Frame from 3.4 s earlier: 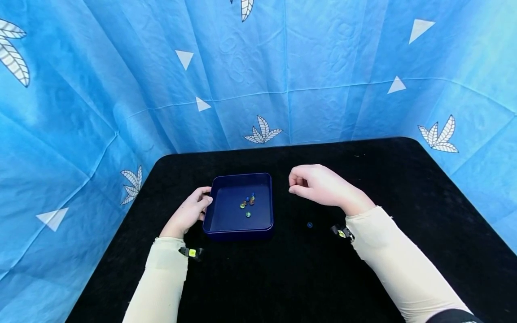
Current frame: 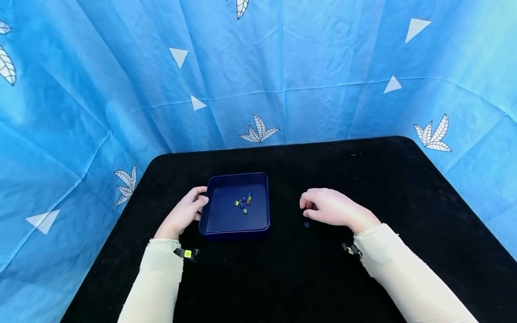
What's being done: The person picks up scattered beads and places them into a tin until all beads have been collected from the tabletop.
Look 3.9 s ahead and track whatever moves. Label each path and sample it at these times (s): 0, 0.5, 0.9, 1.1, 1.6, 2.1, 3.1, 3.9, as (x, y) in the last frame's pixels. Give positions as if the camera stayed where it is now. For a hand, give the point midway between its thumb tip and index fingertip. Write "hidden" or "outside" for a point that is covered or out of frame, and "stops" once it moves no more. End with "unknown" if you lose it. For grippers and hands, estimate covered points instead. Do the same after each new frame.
dark blue glass bead: (307, 224) (307, 224) hidden hidden hidden hidden (283, 194) (262, 184)
right hand: (302, 212) (303, 220) (304, 225) (305, 227) (305, 232) (302, 223) (280, 194) (256, 184)

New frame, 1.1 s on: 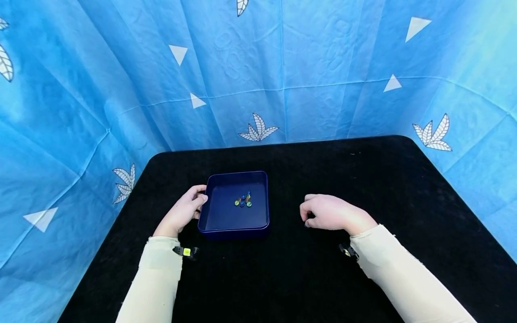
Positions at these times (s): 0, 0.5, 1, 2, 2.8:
dark blue glass bead: hidden hidden hidden (283, 193) (261, 183)
right hand: (305, 226) (305, 231) (301, 222) (279, 193) (255, 183)

